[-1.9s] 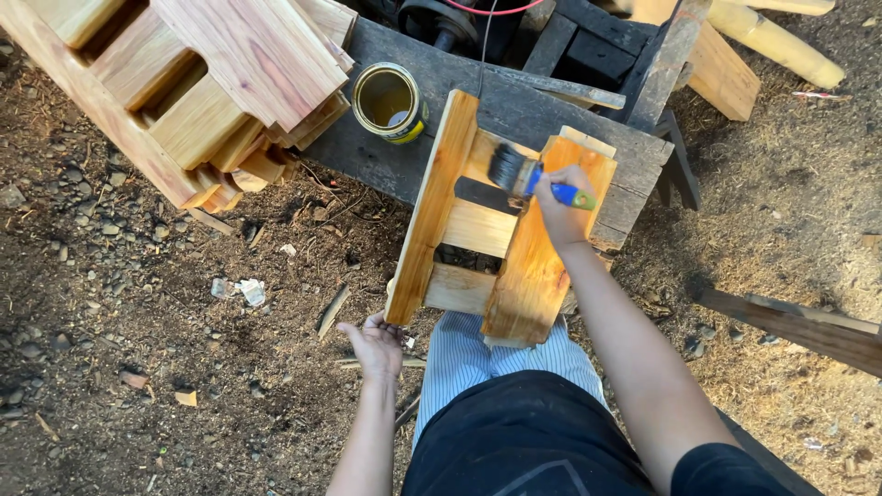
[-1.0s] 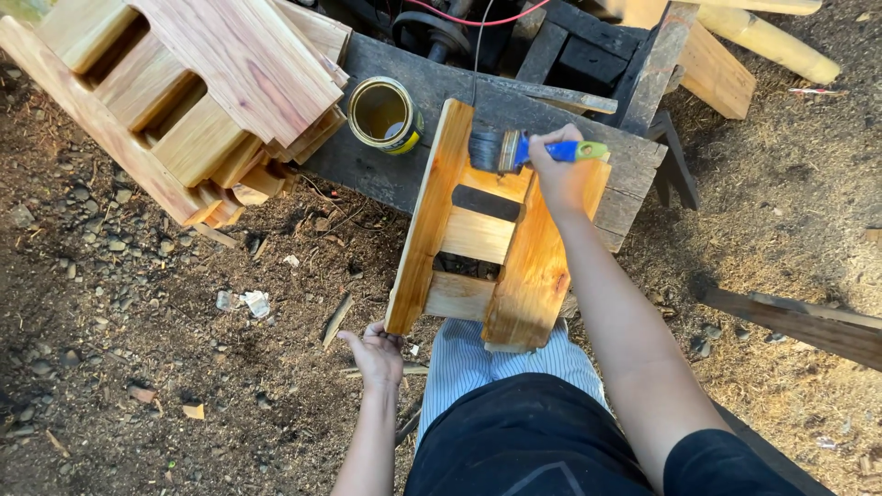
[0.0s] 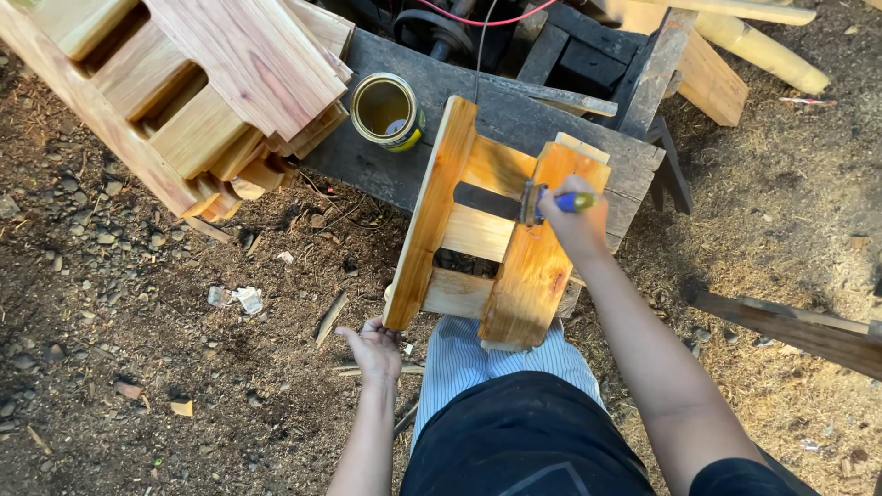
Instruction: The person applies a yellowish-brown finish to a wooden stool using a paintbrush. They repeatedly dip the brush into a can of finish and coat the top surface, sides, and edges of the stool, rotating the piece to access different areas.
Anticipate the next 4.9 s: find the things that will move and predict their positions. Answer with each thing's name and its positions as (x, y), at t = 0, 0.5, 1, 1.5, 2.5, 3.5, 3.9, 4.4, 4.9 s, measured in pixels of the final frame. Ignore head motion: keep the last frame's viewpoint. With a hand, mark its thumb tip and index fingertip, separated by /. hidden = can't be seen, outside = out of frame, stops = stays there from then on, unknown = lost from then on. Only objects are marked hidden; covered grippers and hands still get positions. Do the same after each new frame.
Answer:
blue-handled paintbrush: (551, 203) (556, 193) (538, 151) (561, 179) (524, 204) (548, 199) (545, 205) (558, 157) (581, 160)
right hand: (541, 196)/(554, 207) (554, 179)/(564, 191) (531, 147)/(543, 158) (562, 169)/(575, 178) (525, 197)/(531, 204) (552, 194)/(563, 198) (546, 197)/(557, 204) (560, 146)/(571, 156) (571, 148)/(585, 160)

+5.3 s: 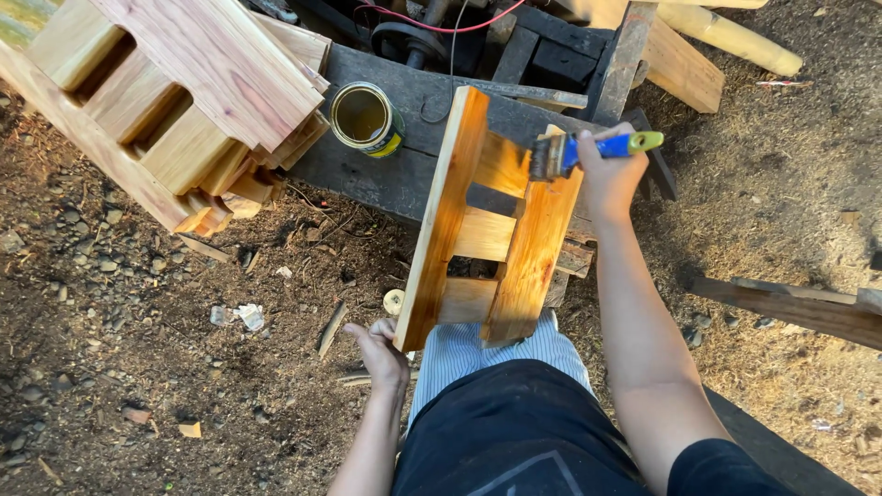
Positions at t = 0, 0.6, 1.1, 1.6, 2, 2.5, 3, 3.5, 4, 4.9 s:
blue-handled paintbrush: (587, 149) (593, 203) (588, 201) (580, 230) (579, 232) (600, 225) (579, 232) (590, 199) (533, 238) (494, 130)
slatted wooden stool panel: (484, 229) (498, 235) (498, 236) (499, 238) (501, 243) (501, 242) (501, 241) (498, 239) (491, 235) (463, 221)
left hand: (342, 330)/(386, 342) (364, 334)/(406, 349) (364, 332)/(404, 347) (369, 332)/(405, 351) (379, 330)/(410, 353) (381, 328)/(420, 344) (386, 324)/(424, 339) (382, 322)/(420, 338) (370, 317)/(407, 334) (326, 303)/(367, 307)
right hand: (583, 132)/(596, 148) (587, 192)/(595, 202) (585, 193)/(592, 200) (573, 226)/(582, 229) (575, 223)/(588, 234) (594, 214)/(604, 222) (575, 222)/(586, 228) (588, 194)/(597, 200) (518, 239)/(531, 243) (495, 123)/(511, 121)

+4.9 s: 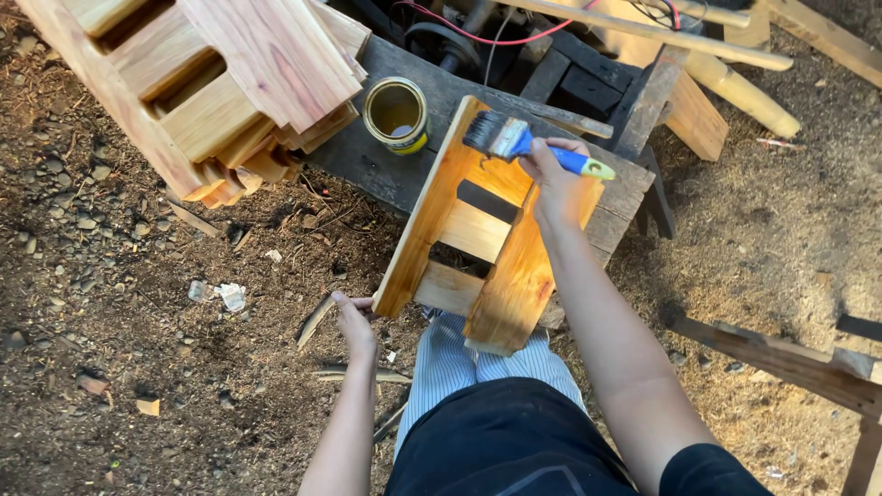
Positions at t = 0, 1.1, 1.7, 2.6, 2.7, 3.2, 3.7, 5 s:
blue-handled paintbrush: (536, 149) (389, 102) (395, 91) (411, 101) (458, 113) (462, 229) (463, 233) (565, 295)
slatted wooden stool panel: (482, 231) (474, 232) (473, 232) (467, 228) (468, 227) (478, 232) (476, 236) (489, 249)
left hand: (335, 297)/(375, 305) (342, 287)/(374, 282) (353, 293)/(374, 285) (348, 291)/(371, 283) (346, 290)/(370, 282) (343, 291)/(373, 286) (338, 293)/(373, 290) (381, 356)/(374, 344)
right hand: (539, 142)/(553, 143) (380, 112)/(389, 98) (384, 91)/(399, 84) (404, 96)/(417, 98) (450, 105)/(467, 105) (460, 228)/(470, 229) (458, 230)/(467, 232) (564, 295)/(571, 295)

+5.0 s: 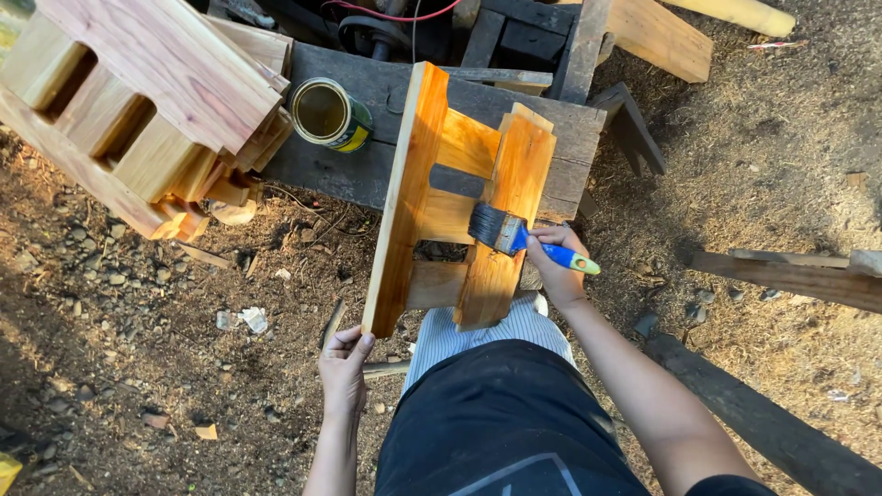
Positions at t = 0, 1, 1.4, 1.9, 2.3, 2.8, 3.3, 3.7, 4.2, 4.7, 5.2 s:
blue-handled paintbrush: (532, 241) (538, 236) (539, 259) (535, 269) (569, 261) (570, 249) (582, 261) (563, 250) (599, 174) (583, 174) (593, 171)
slatted wooden stool panel: (455, 215) (474, 217) (479, 218) (478, 221) (479, 220) (481, 219) (495, 212) (499, 200) (508, 202) (510, 204) (516, 205)
left hand: (369, 338)/(362, 329) (413, 362)/(393, 355) (411, 362)/(393, 354) (412, 366)/(392, 360) (415, 365)/(396, 357) (422, 366)/(405, 361) (445, 359)/(430, 352) (450, 344)/(434, 333) (472, 351)/(455, 342) (475, 356)/(457, 346) (494, 358)/(474, 351)
right hand: (530, 241)/(538, 240) (520, 227)/(531, 228) (540, 253)/(548, 253) (538, 265)/(546, 265) (566, 256)/(577, 255) (563, 241)/(569, 240) (581, 255)/(581, 253) (566, 247)/(566, 239) (610, 166)/(609, 165) (585, 163)/(583, 164) (591, 163)/(590, 160)

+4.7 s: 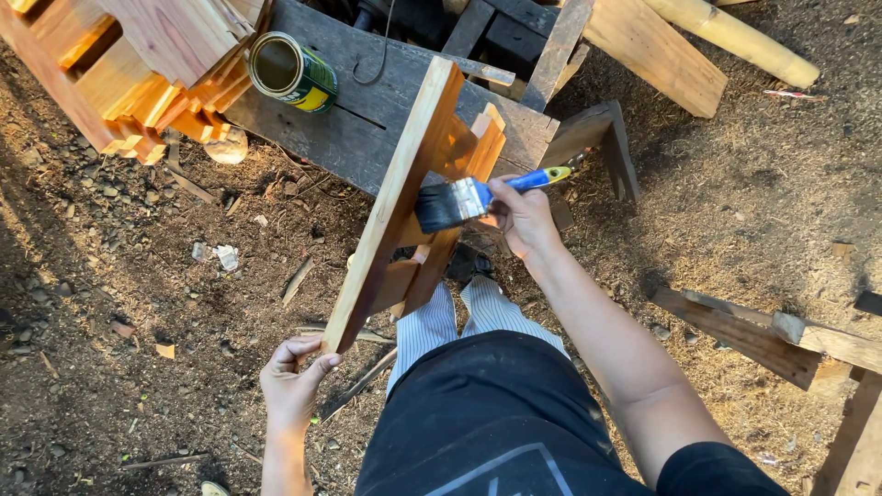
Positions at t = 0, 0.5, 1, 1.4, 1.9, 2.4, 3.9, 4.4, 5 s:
blue-handled paintbrush: (492, 194) (503, 193) (510, 190) (481, 250) (486, 255) (490, 267) (434, 351) (430, 338) (432, 341)
slatted wooden stool panel: (418, 211) (415, 215) (412, 211) (410, 211) (426, 219) (422, 219) (391, 252) (384, 257) (382, 260)
left hand: (338, 358)/(323, 344) (350, 365)/(333, 353) (349, 364)/(332, 355) (346, 364)/(328, 352) (353, 376)/(335, 366) (352, 381)/(332, 371) (330, 377)/(311, 361) (326, 383)/(309, 364) (324, 385)/(306, 365)
right hand: (494, 183)/(495, 183) (500, 184)/(503, 180) (501, 188)/(509, 179) (482, 243)/(485, 236) (485, 245)/(486, 245) (490, 259)/(492, 258) (442, 357)/(447, 353) (434, 339)/(440, 339) (445, 343)/(445, 345)

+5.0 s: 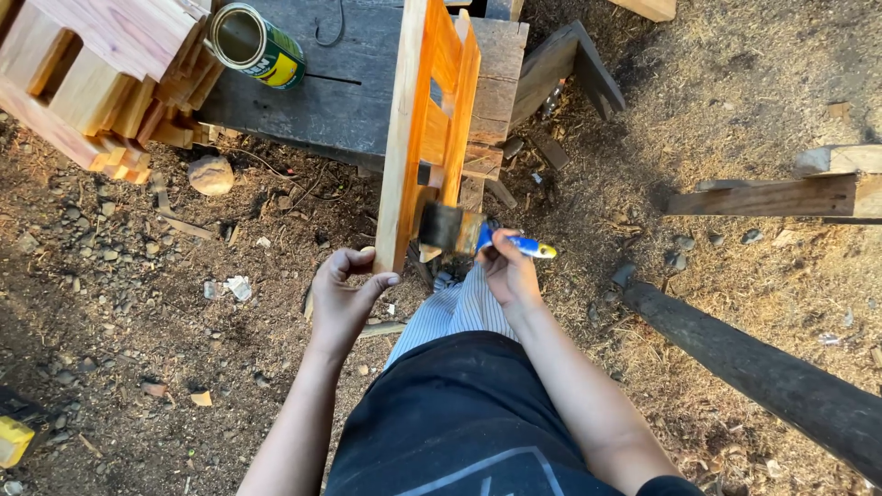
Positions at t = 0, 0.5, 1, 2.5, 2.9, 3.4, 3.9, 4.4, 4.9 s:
blue-handled paintbrush: (487, 237) (497, 234) (501, 217) (446, 290) (450, 289) (466, 281) (445, 292) (449, 291) (441, 299)
left hand: (397, 278)/(375, 263) (386, 274)/(368, 260) (391, 274)/(371, 258) (390, 261)/(370, 247) stops
right hand: (500, 234)/(501, 239) (502, 232)/(508, 233) (497, 214)/(507, 213) (444, 302)/(441, 298) (447, 304)/(446, 295) (468, 299)/(465, 294) (455, 312)/(449, 312) (459, 310)/(451, 308) (441, 318)/(436, 313)

